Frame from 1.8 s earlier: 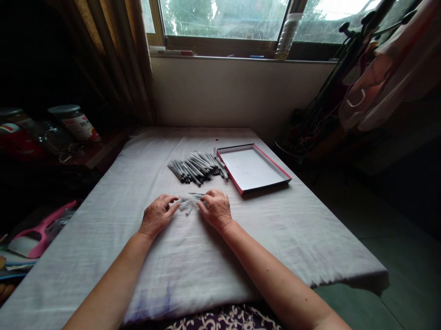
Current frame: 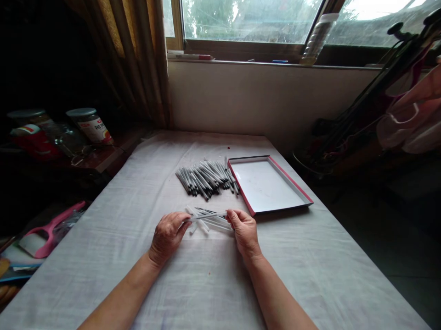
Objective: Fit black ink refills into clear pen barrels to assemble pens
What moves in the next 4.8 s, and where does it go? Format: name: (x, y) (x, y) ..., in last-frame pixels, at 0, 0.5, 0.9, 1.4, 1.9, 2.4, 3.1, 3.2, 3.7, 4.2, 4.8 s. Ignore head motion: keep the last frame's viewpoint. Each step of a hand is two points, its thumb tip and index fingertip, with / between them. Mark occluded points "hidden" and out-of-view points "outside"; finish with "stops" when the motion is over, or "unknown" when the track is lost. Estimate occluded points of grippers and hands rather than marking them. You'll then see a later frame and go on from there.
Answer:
clear pen barrel: (209, 216) (206, 214) (206, 213) (207, 214) (205, 215) (208, 221) (207, 222) (206, 221) (204, 221) (204, 223) (201, 220)
left hand: (189, 221)/(190, 218) (187, 218)/(189, 215) (188, 218)/(188, 214) (189, 218)/(189, 215) (189, 218)/(189, 214) (189, 228)/(191, 223) (189, 228)/(190, 223) (188, 227)/(190, 224) (188, 226)/(189, 224) (188, 226)/(189, 226) (187, 226)/(188, 230)
right hand: (227, 209)/(226, 214) (226, 212)/(223, 208) (227, 210)/(228, 211) (228, 211)/(227, 214) (226, 212)/(225, 210) (225, 220)/(224, 215) (224, 220)/(222, 218) (222, 222)/(222, 218) (221, 224)/(219, 219) (222, 222)/(220, 218) (226, 219)/(223, 217)

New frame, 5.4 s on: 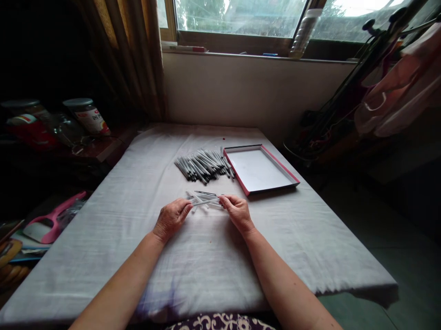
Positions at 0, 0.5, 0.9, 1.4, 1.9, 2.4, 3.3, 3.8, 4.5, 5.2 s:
clear pen barrel: (203, 203) (188, 191) (189, 193) (204, 201) (204, 203) (191, 196) hidden hidden hidden hidden
clear pen barrel: hidden hidden hidden hidden hidden hidden (183, 169) (184, 169) (206, 204) (206, 200)
left hand: (191, 205)/(192, 207) (177, 196)/(178, 199) (179, 197)/(178, 198) (193, 205)/(194, 202) (193, 205)/(189, 214) (180, 194)/(178, 203) (181, 170)/(187, 168) (182, 169)/(188, 171) (203, 206)/(205, 202) (199, 204)/(196, 199)
right hand: (221, 196)/(218, 200) (236, 185)/(234, 188) (226, 194)/(224, 195) (219, 196)/(217, 203) (219, 193)/(218, 202) (229, 189)/(226, 188) (228, 195)/(224, 195) (227, 194)/(223, 194) (212, 203)/(209, 204) (220, 197)/(217, 196)

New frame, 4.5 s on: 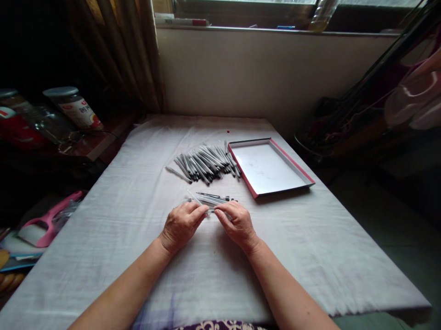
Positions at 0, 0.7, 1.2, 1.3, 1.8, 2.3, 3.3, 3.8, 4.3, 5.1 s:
clear pen barrel: (209, 211) (208, 206) (209, 202) (210, 202) (210, 201) (208, 201) (202, 199) (205, 199) (208, 204) (189, 197)
left hand: (206, 214)/(208, 209) (200, 211)/(198, 205) (195, 209)/(194, 203) (192, 208)/(192, 203) (191, 206)/(191, 203) (191, 208)/(193, 204) (188, 204)/(190, 205) (189, 206)/(191, 205) (192, 209)/(195, 209) (177, 199)/(179, 198)
right hand: (216, 210)/(212, 211) (225, 203)/(221, 202) (231, 198)/(227, 198) (231, 198)/(229, 197) (231, 197)/(229, 196) (230, 198)/(228, 196) (234, 196)/(232, 193) (235, 200)/(230, 197) (230, 199)/(226, 200) (239, 194)/(237, 196)

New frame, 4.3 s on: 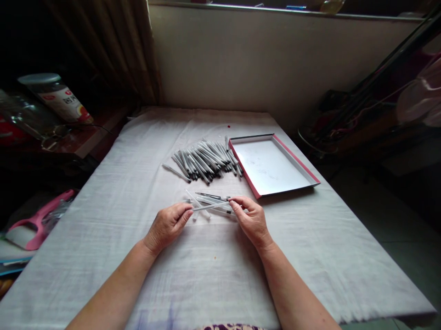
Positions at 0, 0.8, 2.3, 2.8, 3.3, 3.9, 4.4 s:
clear pen barrel: (208, 206) (188, 198) (208, 209) (194, 202) hidden hidden hidden
black ink refill: (224, 203) (222, 195) (214, 190) stops
clear pen barrel: (176, 173) (176, 173) (176, 173) (176, 173) (176, 173) (178, 178) (178, 191)
left hand: (191, 212)/(194, 211) (175, 201)/(177, 200) (195, 215)/(193, 214) (174, 193)/(176, 202) (177, 189)/(180, 185) (176, 178)/(178, 173) (175, 193)/(174, 189)
right hand: (232, 202)/(228, 202) (242, 196)/(239, 197) (227, 204)/(226, 216) (231, 203)/(226, 204) (232, 200)/(228, 195) (224, 203)/(222, 194) (231, 199)/(227, 195)

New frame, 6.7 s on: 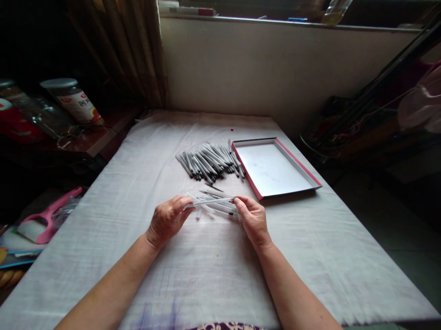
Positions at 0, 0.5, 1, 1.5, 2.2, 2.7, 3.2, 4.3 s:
clear pen barrel: (213, 202) (213, 201) (212, 199) (211, 193) (213, 194) (201, 190) (209, 196) (209, 196)
left hand: (193, 208)/(193, 202) (191, 208)/(194, 203) (193, 204)/(194, 200) (193, 194)/(193, 194) (195, 199)/(195, 196) (186, 194)/(187, 196) (193, 199)/(193, 200) (192, 200)/(192, 198)

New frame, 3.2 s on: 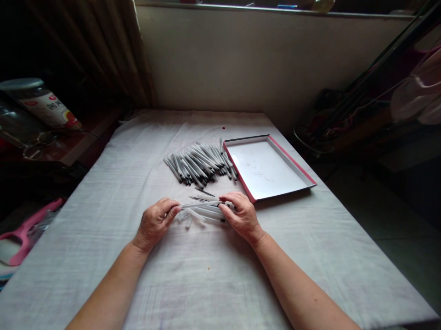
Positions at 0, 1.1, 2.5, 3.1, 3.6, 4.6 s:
clear pen barrel: hidden hidden hidden hidden (170, 176) (194, 202)
left hand: (180, 208)/(181, 209) (178, 211)/(179, 207) (183, 214)/(185, 213) (169, 201)/(170, 198) (171, 182)/(176, 177) (185, 200)/(189, 197)
right hand: (222, 204)/(218, 201) (220, 206)/(219, 206) (210, 213)/(214, 222) (217, 205)/(216, 205) (222, 203)/(218, 203) (221, 204)/(217, 200)

